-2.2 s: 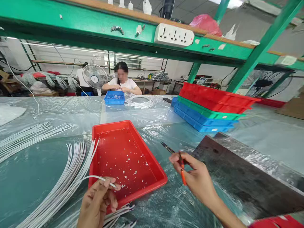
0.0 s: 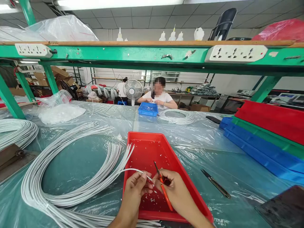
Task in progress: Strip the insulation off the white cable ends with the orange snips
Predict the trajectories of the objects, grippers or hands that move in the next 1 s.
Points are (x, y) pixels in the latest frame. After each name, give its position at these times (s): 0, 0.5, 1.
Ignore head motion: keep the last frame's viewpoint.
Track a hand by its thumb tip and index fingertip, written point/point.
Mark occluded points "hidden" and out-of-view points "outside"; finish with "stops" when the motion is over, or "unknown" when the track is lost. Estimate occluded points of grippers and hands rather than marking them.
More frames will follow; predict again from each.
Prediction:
orange-handled snips: (162, 186) (165, 183) (160, 197)
white cable: (132, 169) (125, 163) (122, 161)
left hand: (150, 172)/(152, 177) (142, 167)/(145, 177) (139, 167)/(142, 179)
right hand: (157, 182)/(160, 188) (151, 179)/(154, 186) (144, 196)/(146, 200)

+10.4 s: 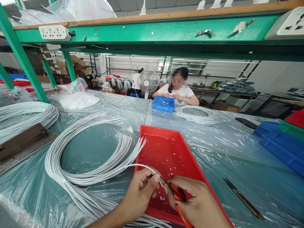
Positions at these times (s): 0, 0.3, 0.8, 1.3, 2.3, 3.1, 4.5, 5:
orange-handled snips: (177, 196) (178, 193) (177, 187) (181, 188) (199, 185) (205, 193) hidden hidden
white cable: (137, 165) (138, 165) (138, 163) (138, 164) (125, 186) (147, 180) (121, 150) (121, 150)
left hand: (162, 175)/(165, 187) (161, 174)/(166, 186) (160, 172)/(169, 184) (155, 169)/(160, 179) (164, 182)/(170, 177) (175, 204)/(177, 180) (144, 160)/(151, 164) (145, 159)/(151, 163)
right hand: (177, 197)/(183, 203) (169, 193)/(174, 198) (163, 186)/(169, 195) (166, 181)/(162, 173) (179, 171)/(176, 185) (180, 176)/(182, 185) unknown

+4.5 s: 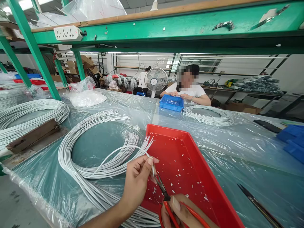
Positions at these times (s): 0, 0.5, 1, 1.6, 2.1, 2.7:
orange-handled snips: hidden hidden (173, 206) (185, 193) (180, 197) (175, 209)
white cable: (130, 146) (130, 146) (134, 150) (140, 170) (140, 176) (140, 173)
left hand: (153, 157)/(160, 162) (154, 157)/(160, 162) (158, 160)/(165, 166) (165, 174)/(173, 185) (168, 176)/(173, 184) (167, 174)/(170, 189)

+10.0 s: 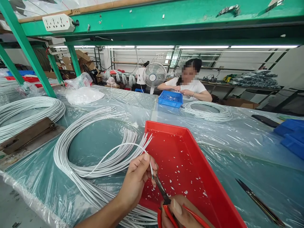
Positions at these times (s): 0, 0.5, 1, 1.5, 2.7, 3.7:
orange-handled snips: hidden hidden hidden (183, 197) (175, 197) (188, 195)
white cable: (129, 143) (129, 143) (127, 143) (130, 150) (139, 162) (140, 157)
left hand: (148, 152)/(155, 170) (148, 152)/(155, 170) (147, 152)/(156, 169) (153, 158)/(160, 170) (166, 171)/(167, 189) (162, 163)/(172, 170)

